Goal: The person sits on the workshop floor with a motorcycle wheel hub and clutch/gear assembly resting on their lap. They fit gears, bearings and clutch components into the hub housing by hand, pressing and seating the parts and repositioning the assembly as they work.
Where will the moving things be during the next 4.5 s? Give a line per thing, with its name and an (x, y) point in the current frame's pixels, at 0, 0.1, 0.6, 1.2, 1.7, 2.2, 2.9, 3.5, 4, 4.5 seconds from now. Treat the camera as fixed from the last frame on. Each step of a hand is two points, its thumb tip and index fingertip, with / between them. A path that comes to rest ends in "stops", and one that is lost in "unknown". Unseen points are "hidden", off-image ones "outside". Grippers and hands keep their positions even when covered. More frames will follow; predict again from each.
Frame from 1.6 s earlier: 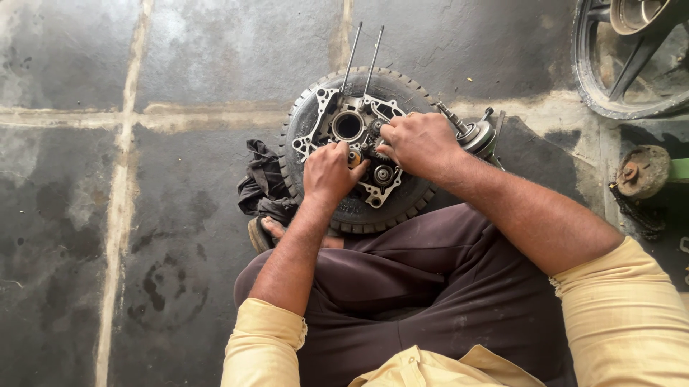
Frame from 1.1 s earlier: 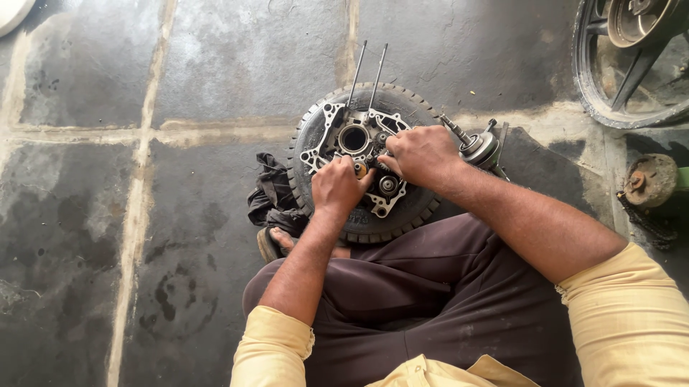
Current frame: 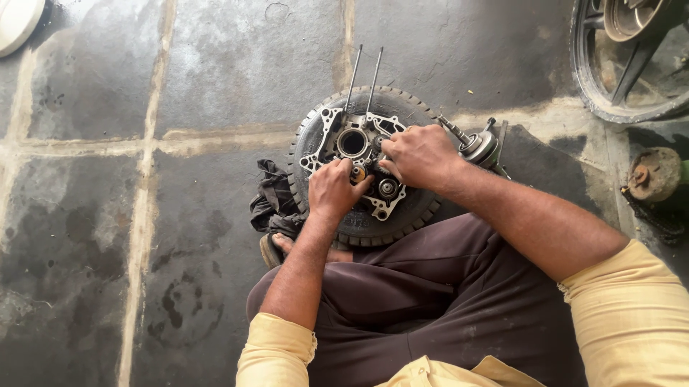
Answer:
left hand: (371, 178)/(347, 177) (371, 180)/(347, 177) (370, 180)/(347, 174) (369, 180)/(344, 176) (368, 182)/(344, 177) (368, 182)/(344, 176) (367, 180)/(345, 178) (363, 184)/(347, 163) stops
right hand: (380, 165)/(397, 152) (376, 164)/(400, 156) (375, 165)/(409, 163) (376, 165)/(398, 155) (378, 167)/(391, 154) (375, 164)/(393, 154) (376, 165)/(399, 157) (379, 164)/(395, 151) (371, 164)/(390, 151) (367, 162)/(385, 153)

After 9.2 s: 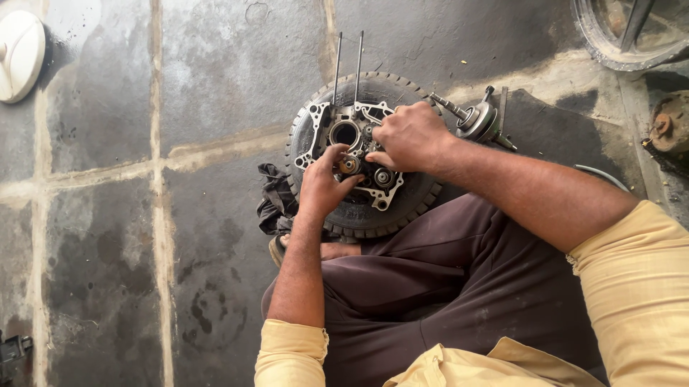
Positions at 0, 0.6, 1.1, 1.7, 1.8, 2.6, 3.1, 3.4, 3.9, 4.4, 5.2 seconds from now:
gear shift drum with brass-coloured top: (350, 164) (350, 165) (351, 163) (350, 163) (350, 163) (349, 166) (350, 167) (353, 165) (350, 164) (351, 164) (366, 159)
left hand: (363, 178)/(347, 148) (359, 178)/(351, 153) (362, 180)/(351, 148) (358, 177)/(348, 148) (361, 178)/(347, 146) (359, 178)/(346, 154) (360, 181)/(350, 154) (361, 179)/(351, 152) (360, 178)/(355, 153) (362, 177)/(357, 152) (374, 174)/(365, 149)
right hand: (371, 161)/(399, 142) (371, 154)/(387, 136) (373, 155)/(391, 135) (367, 150)/(387, 140) (369, 156)/(390, 139) (368, 155)/(389, 136) (374, 152)/(387, 143) (380, 146)/(388, 144) (375, 154)/(386, 142) (372, 157)/(394, 138) (393, 149)/(392, 137)

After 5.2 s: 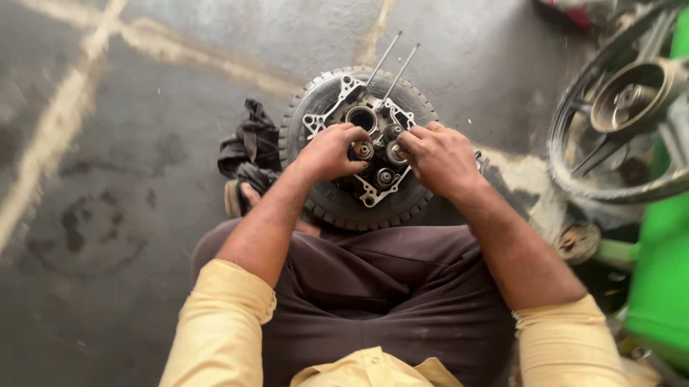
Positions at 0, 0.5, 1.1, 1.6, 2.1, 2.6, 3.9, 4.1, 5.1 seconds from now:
right hand: (402, 154)/(406, 144) (397, 152)/(410, 135) (409, 147)/(400, 141) (402, 144)/(416, 141) (399, 146)/(416, 139) (402, 147)/(410, 139) (400, 148)/(415, 141) (401, 149)/(415, 142) (399, 147)/(421, 146)

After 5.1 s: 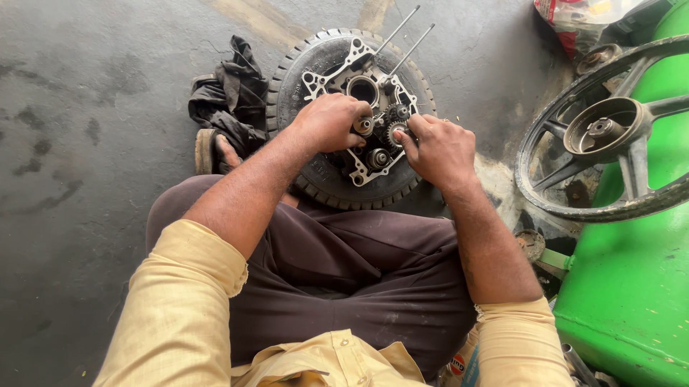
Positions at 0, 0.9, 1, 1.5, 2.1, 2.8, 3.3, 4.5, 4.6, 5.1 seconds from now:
left hand: (360, 145)/(365, 115) (378, 124)/(373, 118) (377, 125)/(372, 121) (360, 146)/(366, 114) (354, 148)/(368, 116) (359, 145)/(354, 123) (362, 143)/(350, 125) (354, 152)/(363, 118) stops

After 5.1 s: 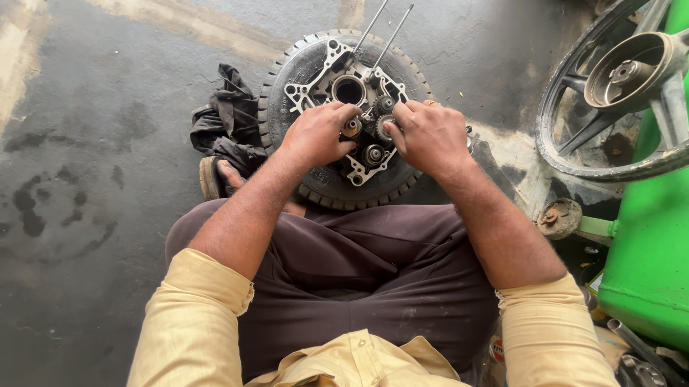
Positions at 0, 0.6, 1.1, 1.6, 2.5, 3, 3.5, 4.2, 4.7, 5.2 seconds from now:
gear shift drum with brass-coloured top: (351, 127) (342, 130) (328, 124) (323, 123) (325, 123) (324, 125) (325, 124) (324, 126) (322, 123) (315, 123)
silver toothed gear on shaft: (386, 128) (375, 130) (363, 127) stops
left hand: (349, 148)/(358, 111) (338, 143)/(353, 115) (334, 136)/(339, 110) (334, 136)/(334, 108) (328, 142)/(334, 104) (329, 145)/(336, 105) (328, 145)/(335, 104) (331, 142)/(329, 111) (327, 140)/(331, 108) (316, 138)/(322, 109)
right hand: (384, 123)/(405, 124) (367, 121)/(395, 131) (358, 124)/(378, 123) (351, 122)/(373, 120) (348, 118)/(376, 127) (358, 125)/(378, 113) (369, 120)/(369, 111) (358, 129)/(377, 116) (352, 127)/(369, 119) (355, 126)/(367, 116)

